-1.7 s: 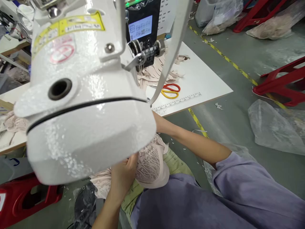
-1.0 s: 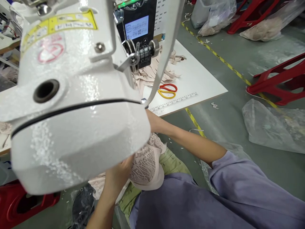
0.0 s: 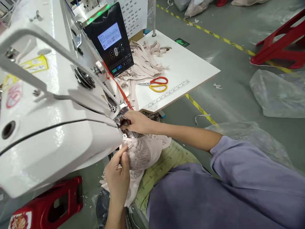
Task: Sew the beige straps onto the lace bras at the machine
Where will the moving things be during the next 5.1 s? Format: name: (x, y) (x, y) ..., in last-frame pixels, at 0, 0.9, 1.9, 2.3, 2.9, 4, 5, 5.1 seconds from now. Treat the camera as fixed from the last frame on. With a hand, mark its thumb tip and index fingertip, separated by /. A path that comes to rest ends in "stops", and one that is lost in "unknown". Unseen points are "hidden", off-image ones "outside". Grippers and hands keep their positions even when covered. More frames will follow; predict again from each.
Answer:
beige lace bra with straps: (143, 151) (142, 149) (147, 145) (147, 143) (148, 144) (141, 151) (154, 159) (156, 161)
left hand: (125, 154)/(126, 148) (127, 156)/(123, 147) (141, 150)/(133, 138) (140, 150)/(133, 138) (142, 149)/(133, 138) (126, 151)/(121, 148) (134, 158)/(135, 155) (137, 158)/(140, 155)
right hand: (122, 127)/(121, 126) (124, 126)/(125, 126) (126, 125)/(126, 124) (126, 125)/(125, 124) (125, 125)/(125, 123) (133, 141)/(136, 134) (144, 148)/(143, 147) (148, 152)/(146, 152)

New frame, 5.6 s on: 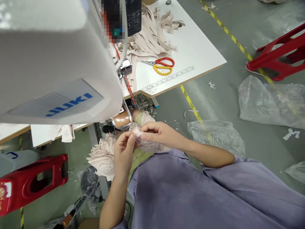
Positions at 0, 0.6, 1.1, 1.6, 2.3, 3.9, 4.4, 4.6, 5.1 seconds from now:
beige lace bra with straps: (145, 141) (142, 134) (143, 139) (144, 140) (140, 142) (148, 130) (143, 146) (139, 142) (133, 128)
left hand: (133, 134)/(136, 138) (135, 137)/(138, 138) (136, 135)/(139, 140) (135, 134)/(137, 139) (123, 140)/(128, 142) (136, 131)/(135, 132) (131, 141)/(129, 142) (124, 136)/(121, 136) (115, 127)/(119, 123)
right hand: (141, 137)/(140, 138) (141, 133)/(139, 132) (142, 132)/(140, 132) (141, 132)/(140, 133) (142, 144)/(144, 145) (140, 159)/(135, 144) (133, 133)/(127, 127) (126, 117)/(126, 116) (120, 102)/(120, 103)

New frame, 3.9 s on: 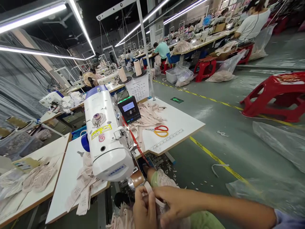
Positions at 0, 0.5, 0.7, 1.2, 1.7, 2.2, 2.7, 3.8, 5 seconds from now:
beige lace bra with straps: (161, 191) (160, 211) (156, 205) (149, 190) (148, 187) (148, 189) (146, 189) (152, 197) (162, 210)
left hand: (151, 191)/(151, 194) (149, 204)/(147, 207) (142, 198)/(139, 199) (134, 189)/(137, 184) (133, 187)/(136, 183) (131, 188)/(135, 184) (130, 188)/(132, 184) (138, 191)/(134, 191) (44, 222)/(47, 227)
right hand: (159, 228)/(153, 209) (149, 193)/(143, 188) (142, 177)/(142, 176) (137, 164)/(137, 164) (135, 163)/(136, 165) (135, 164)/(134, 163) (140, 165)/(139, 165) (143, 179)/(145, 175) (172, 199)/(173, 203)

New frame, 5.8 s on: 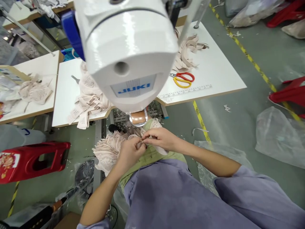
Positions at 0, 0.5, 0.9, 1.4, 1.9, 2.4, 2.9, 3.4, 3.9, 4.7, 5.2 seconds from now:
beige lace bra with straps: (153, 132) (143, 139) (140, 133) (143, 134) (142, 134) (144, 132) (143, 133) (144, 132) (147, 131) (145, 130) (134, 131)
left hand: (143, 144)/(139, 150) (146, 141)/(155, 137) (145, 136)/(147, 140) (142, 137)/(145, 143) (144, 133)/(145, 133) (150, 139)/(150, 135) (150, 137)/(149, 138) (150, 136)/(150, 135) (154, 136)/(153, 137) (150, 131)/(148, 132) (118, 145)/(109, 120)
right hand: (144, 141)/(143, 141) (148, 131)/(150, 132) (148, 138)/(149, 134) (155, 134)/(156, 135) (148, 134)/(144, 134) (154, 137)/(154, 138) (152, 138)/(153, 139) (157, 133)/(156, 130) (157, 135)/(155, 132) (154, 131)/(154, 134) (147, 126)/(147, 129)

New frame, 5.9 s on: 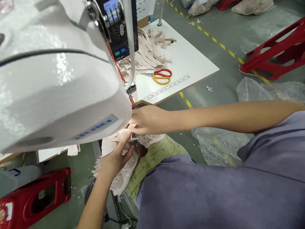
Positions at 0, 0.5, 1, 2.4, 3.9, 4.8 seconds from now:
beige lace bra with straps: (124, 139) (127, 137) (124, 138) (138, 137) (143, 142) (145, 147)
left hand: (129, 148)/(127, 134) (132, 146)/(128, 131) (125, 147)/(128, 134) (129, 144)/(122, 131) (166, 160)/(144, 142) (141, 147)/(142, 153)
right hand: (131, 129)/(132, 128) (131, 126)/(129, 128) (138, 128)/(132, 132) (122, 113)/(117, 109) (149, 135)/(147, 139) (147, 145)/(142, 142)

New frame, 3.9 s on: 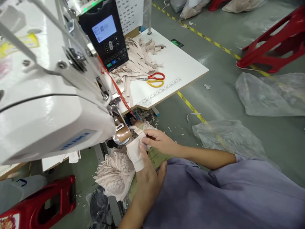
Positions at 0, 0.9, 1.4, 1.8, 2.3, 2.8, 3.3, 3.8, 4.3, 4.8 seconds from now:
beige lace bra with straps: (138, 146) (140, 151) (139, 139) (144, 140) (137, 147) (137, 148) (134, 150) (134, 149) (136, 147) (146, 142)
red and yellow scissors: (153, 79) (153, 79) (153, 79) (150, 80) (158, 152) (149, 155) (143, 161) (140, 160) (139, 87) (139, 87)
left hand: (161, 163)/(139, 146) (136, 151)/(138, 157) (133, 147)/(137, 155) (128, 150)/(132, 152) (126, 151)/(130, 153) (129, 155)/(131, 160) (125, 154)/(129, 158) (124, 153)/(128, 157) (126, 153)/(130, 158) (140, 157)/(137, 146)
right hand: (142, 140)/(141, 143) (142, 149)/(137, 147) (137, 154)/(137, 154) (152, 78)/(151, 74) (167, 156)/(158, 146) (156, 155)/(148, 150) (154, 163)/(144, 152) (150, 158)/(143, 152) (148, 117)/(144, 108) (143, 130)/(147, 133)

